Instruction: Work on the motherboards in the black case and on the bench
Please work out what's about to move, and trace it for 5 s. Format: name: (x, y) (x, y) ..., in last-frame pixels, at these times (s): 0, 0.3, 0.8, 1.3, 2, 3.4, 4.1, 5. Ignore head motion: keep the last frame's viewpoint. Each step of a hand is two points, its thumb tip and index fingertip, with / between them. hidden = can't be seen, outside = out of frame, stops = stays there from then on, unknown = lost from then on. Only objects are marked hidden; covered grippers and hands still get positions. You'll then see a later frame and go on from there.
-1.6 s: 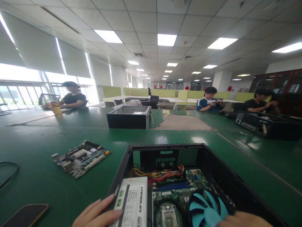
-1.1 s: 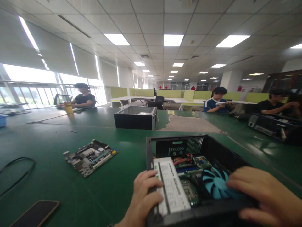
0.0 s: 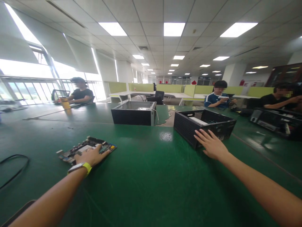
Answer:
loose motherboard: (98, 155) (102, 155) (161, 195) outside outside outside outside outside
right hand: (204, 148)/(194, 136) (196, 142)/(195, 132) (177, 173)/(177, 161) (177, 210)/(172, 201) outside outside outside (179, 213)/(173, 198)

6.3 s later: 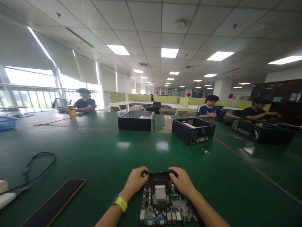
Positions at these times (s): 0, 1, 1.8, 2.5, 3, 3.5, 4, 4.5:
black computer case with blue fan: (193, 131) (193, 131) (193, 131) (192, 130) (192, 130) (191, 130) (189, 139) (186, 159)
loose motherboard: (166, 195) (166, 196) (167, 195) (122, 155) (110, 149) stops
left hand: (147, 176)/(149, 176) (147, 176)/(149, 176) (187, 222)/(189, 216) (127, 164)/(132, 164) (111, 156)/(113, 155) (119, 155)/(118, 150) (170, 147)/(171, 142) (193, 164)/(188, 165)
right hand: (171, 174)/(168, 170) (171, 175)/(168, 171) (173, 167)/(169, 167) unknown

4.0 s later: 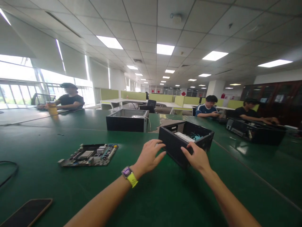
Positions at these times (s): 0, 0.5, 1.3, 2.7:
black computer case with blue fan: (186, 143) (184, 171) (172, 196) (172, 196)
left hand: (165, 153)/(166, 147) (194, 178)/(187, 177) (165, 182)/(166, 176) (163, 195)/(162, 186)
right hand: (183, 149)/(188, 149) (192, 172)/(198, 182) (178, 173)/(178, 169) (182, 176)/(179, 172)

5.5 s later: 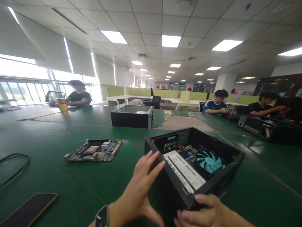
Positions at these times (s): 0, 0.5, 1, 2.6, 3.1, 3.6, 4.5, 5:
black computer case with blue fan: (193, 170) (192, 131) (194, 127) stops
loose motherboard: (95, 150) (95, 150) (95, 150) (159, 203) (169, 215) (173, 214) (172, 212) (173, 211)
left hand: (163, 223)/(162, 164) (114, 168)/(111, 153) (111, 155)/(110, 152) unknown
right hand: (186, 226)/(179, 226) (188, 148)/(180, 138) (168, 162)/(168, 153) (171, 205)/(172, 178) (184, 225)/(181, 188) (182, 191)/(180, 188) (180, 185)/(178, 191) (179, 188)/(176, 185)

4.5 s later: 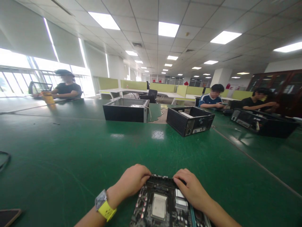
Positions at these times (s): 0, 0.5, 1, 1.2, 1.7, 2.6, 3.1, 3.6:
black computer case with blue fan: (190, 122) (190, 122) (190, 122) (189, 119) (187, 119) (186, 169) (162, 179) (162, 179)
loose motherboard: (167, 207) (167, 206) (131, 172) (118, 160) (80, 142) (66, 150) stops
left hand: (149, 176)/(152, 180) (158, 189)/(161, 179) unknown
right hand: (175, 178)/(173, 184) (174, 181)/(171, 178) (183, 141)/(186, 135) (185, 123)/(190, 120) (182, 117)/(188, 117) (187, 145)/(192, 148) unknown

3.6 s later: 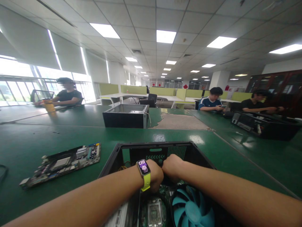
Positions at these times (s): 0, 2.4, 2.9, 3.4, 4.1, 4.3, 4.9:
black computer case with blue fan: (163, 192) (192, 124) (192, 127) stops
loose motherboard: (65, 164) hidden (105, 170) (153, 225) (154, 222) stops
right hand: (172, 180)/(167, 174) (184, 137)/(185, 133) (172, 156)/(173, 153) (164, 196)/(166, 182) (171, 189)/(167, 191) (171, 189)/(167, 190) (171, 190)/(167, 188)

